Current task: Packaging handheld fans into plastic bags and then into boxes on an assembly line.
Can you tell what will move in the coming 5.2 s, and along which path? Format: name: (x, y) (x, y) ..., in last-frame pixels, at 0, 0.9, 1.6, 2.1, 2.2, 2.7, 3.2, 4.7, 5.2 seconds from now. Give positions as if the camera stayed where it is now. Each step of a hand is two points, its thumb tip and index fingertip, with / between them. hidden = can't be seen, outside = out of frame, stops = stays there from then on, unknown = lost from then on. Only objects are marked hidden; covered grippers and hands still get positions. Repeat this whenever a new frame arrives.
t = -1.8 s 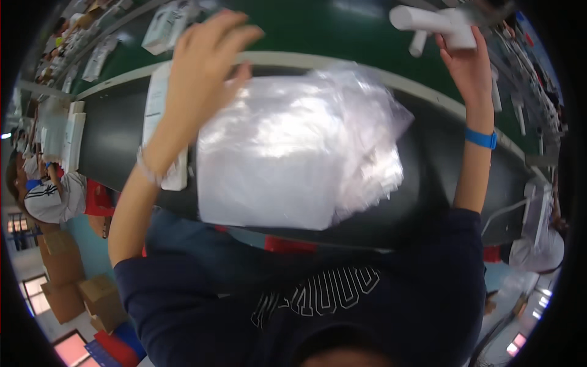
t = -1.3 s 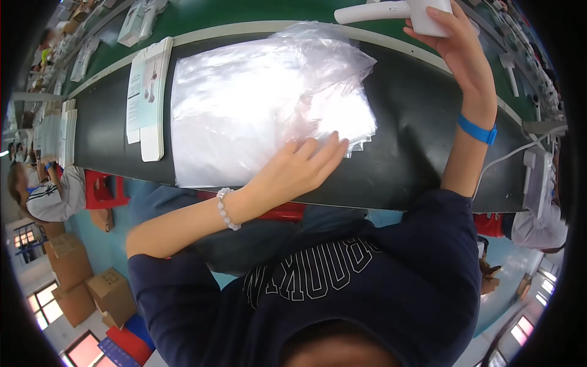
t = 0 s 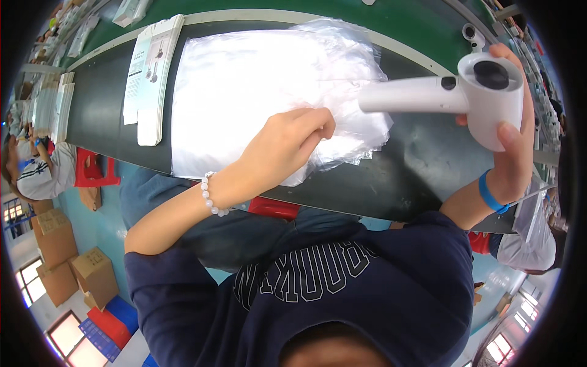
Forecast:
white handheld fan: (459, 96) (379, 89) (340, 96) (346, 105) (346, 104) (325, 117) (307, 85) outside outside
clear plastic bag: (335, 106) (327, 85) (324, 76) (317, 69) (317, 67) (305, 76) (298, 76) outside outside
left hand: (322, 135)/(321, 133) (326, 122)/(344, 85) (317, 107)/(337, 78) (341, 132)/(362, 71) (347, 143)/(377, 87) (349, 151)/(379, 91) (355, 123)/(375, 39) (337, 167)/(338, 153) (338, 145)/(345, 133)
right hand: (502, 120)/(484, 44) (420, 88)/(414, 52) (383, 111)/(405, 60) (364, 131)/(391, 69) (363, 132)/(391, 67) (355, 131)/(400, 90) (386, 137)/(353, 45) outside outside

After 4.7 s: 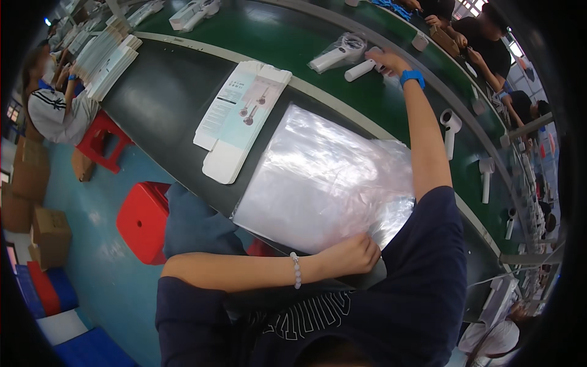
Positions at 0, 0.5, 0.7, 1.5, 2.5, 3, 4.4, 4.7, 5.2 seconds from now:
white handheld fan: (365, 66) (425, 103) (467, 176) (421, 269) (424, 256) (419, 254) (414, 247) (417, 254) (458, 163)
clear plastic bag: hidden hidden hidden (370, 213) (372, 212) (384, 215) (421, 225) (411, 228) (455, 164)
left hand: (362, 254)/(366, 245) (374, 240)/(382, 234) (378, 237)/(381, 235) (369, 231)/(379, 228) (372, 229)/(385, 220) (381, 246)/(405, 231) (397, 260)/(437, 243) (405, 277)/(443, 254) (378, 260)/(398, 251)
right hand: (363, 53)/(377, 54) (425, 106)/(445, 86) (472, 180)/(486, 168) (424, 275)/(446, 253) (424, 261)/(449, 248) (425, 260)/(442, 239) (398, 253)/(440, 234) (399, 276)/(453, 224) (461, 149)/(472, 131)

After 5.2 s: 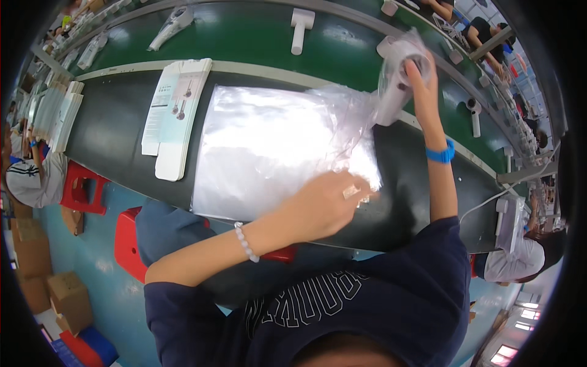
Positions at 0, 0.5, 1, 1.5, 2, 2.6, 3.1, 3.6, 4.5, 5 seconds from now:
white handheld fan: (399, 81) (340, 47) (235, 26) stops
white handheld fan: (300, 29) (300, 29) (277, 24) (326, 46) (416, 111) (419, 190) (411, 198) (391, 179) (370, 173) (402, 95)
clear plastic bag: (396, 83) (336, 49) (232, 30) stops
clear plastic bag: hidden hidden hidden hidden (348, 157) (357, 160) (355, 163) (364, 163) (362, 157) (392, 99)
left hand: (346, 210)/(364, 194) (338, 212)/(345, 203) (342, 206)/(343, 198) (343, 191)/(353, 179) (348, 172)/(351, 167) (355, 181)/(357, 170) (343, 183)/(351, 175) (362, 198)/(381, 166) (364, 204)/(393, 169) (352, 210)/(374, 189)
right hand: (399, 68)/(408, 47) (339, 11)/(345, 16) (269, 21)/(277, 0) (282, 12)/(296, 6) (465, 116)/(437, 84) (459, 210)/(447, 155) (442, 224)/(435, 164) (416, 179)/(403, 154) (371, 184)/(400, 134) (401, 107)/(413, 77)

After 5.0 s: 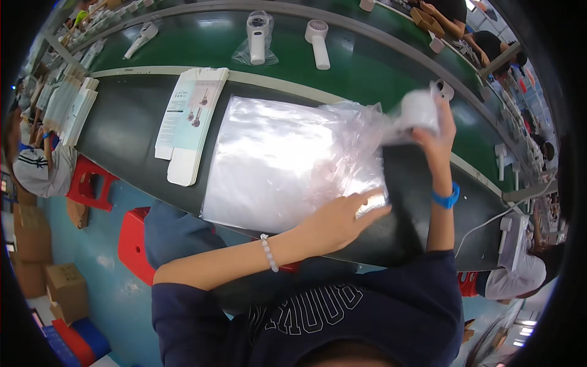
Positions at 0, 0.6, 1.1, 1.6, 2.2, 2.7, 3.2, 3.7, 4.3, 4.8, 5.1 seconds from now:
white handheld fan: (413, 115) (278, 34) stops
white handheld fan: (318, 42) (318, 42) (294, 30) (314, 59) (423, 169) (403, 189) (390, 187) (382, 189) (374, 186) (369, 54) (328, 69)
white handheld fan: (444, 89) (444, 89) (444, 89) (444, 89) (444, 89) (444, 89) (444, 89) (444, 89) (444, 89) (444, 89) (378, 62)
clear plastic bag: (404, 119) (278, 35) stops
clear plastic bag: hidden hidden hidden (331, 156) (344, 155) (350, 158) (358, 162) (373, 158) (360, 159) (364, 57) (326, 71)
left hand: (359, 225)/(382, 205) (342, 224)/(351, 213) (347, 222)/(360, 212) (342, 198)/(347, 195) (349, 195)/(351, 182) (347, 185)/(366, 167) (367, 207)/(382, 165) (365, 207)/(387, 167) (373, 197)/(395, 162) (345, 225)/(351, 213) (340, 221)/(346, 214)
right hand: (412, 125)/(425, 95) (327, 19)/(337, 10) (294, 18)/(300, 7) (311, 49)/(313, 52) (477, 173)/(442, 123) (411, 207)/(424, 164) (398, 200)/(405, 162) (379, 201)/(398, 166) (370, 186)/(387, 145) (372, 32)/(375, 35) (372, 29)/(378, 27)

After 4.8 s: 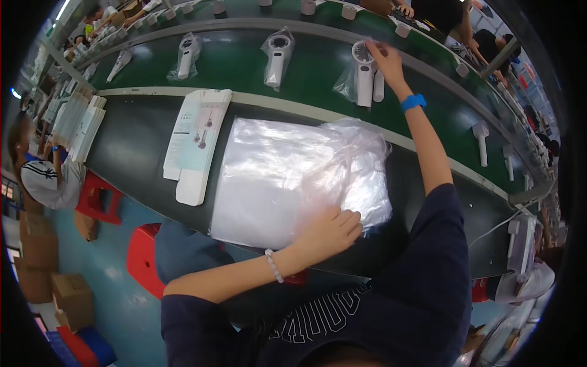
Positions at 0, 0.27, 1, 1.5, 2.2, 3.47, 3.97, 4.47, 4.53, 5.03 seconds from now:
white handheld fan: (363, 72) (259, 63) stops
white handheld fan: (379, 84) (374, 77) (377, 77) (390, 120) (430, 220) (403, 212) (400, 212) (413, 211) (408, 184) (371, 80)
clear plastic bag: (358, 75) (257, 65) stops
clear plastic bag: hidden hidden hidden (340, 176) (351, 186) (365, 184) (385, 192) (399, 195) (406, 178) (368, 83)
left hand: (348, 239)/(354, 228) (343, 236)/(348, 229) (340, 229)/(354, 215) (349, 214)/(349, 211) (351, 210)/(355, 205) (371, 227)/(391, 206) (380, 238)/(404, 212) (409, 236)/(437, 201) (390, 208)/(413, 184) (219, 141)/(183, 105)
right hand: (368, 45)/(372, 48) (368, 41)/(375, 38) (393, 49)/(392, 45) (403, 112)/(395, 105) (472, 226)/(445, 191) (416, 221)/(410, 190) (391, 229)/(405, 196) (436, 196)/(433, 163) (410, 178)/(433, 156) (368, 52)/(386, 48)

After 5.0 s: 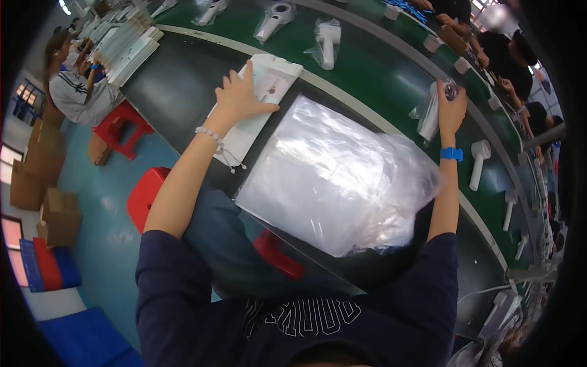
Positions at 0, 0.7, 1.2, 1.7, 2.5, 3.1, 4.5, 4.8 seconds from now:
white handheld fan: (434, 108) (421, 100) stops
clear plastic bag: (429, 110) (418, 102) stops
printed cardboard fan box: (261, 96) (337, 86) (365, 89) (371, 82) (362, 105) (353, 140) (341, 129) (337, 61)
left hand: (273, 111)/(248, 63) (319, 125)/(321, 50) (320, 105)/(333, 85) (340, 128)/(325, 54) (341, 144)/(358, 78) (329, 172)/(345, 149) (326, 152)/(340, 117) (303, 103)/(339, 62)
right hand: (440, 81)/(456, 84) (427, 66)/(420, 50) (415, 93)/(412, 42) (410, 87)/(394, 45) (379, 106)/(379, 65) (418, 122)/(353, 65) (370, 123)/(362, 93) (440, 89)/(406, 52)

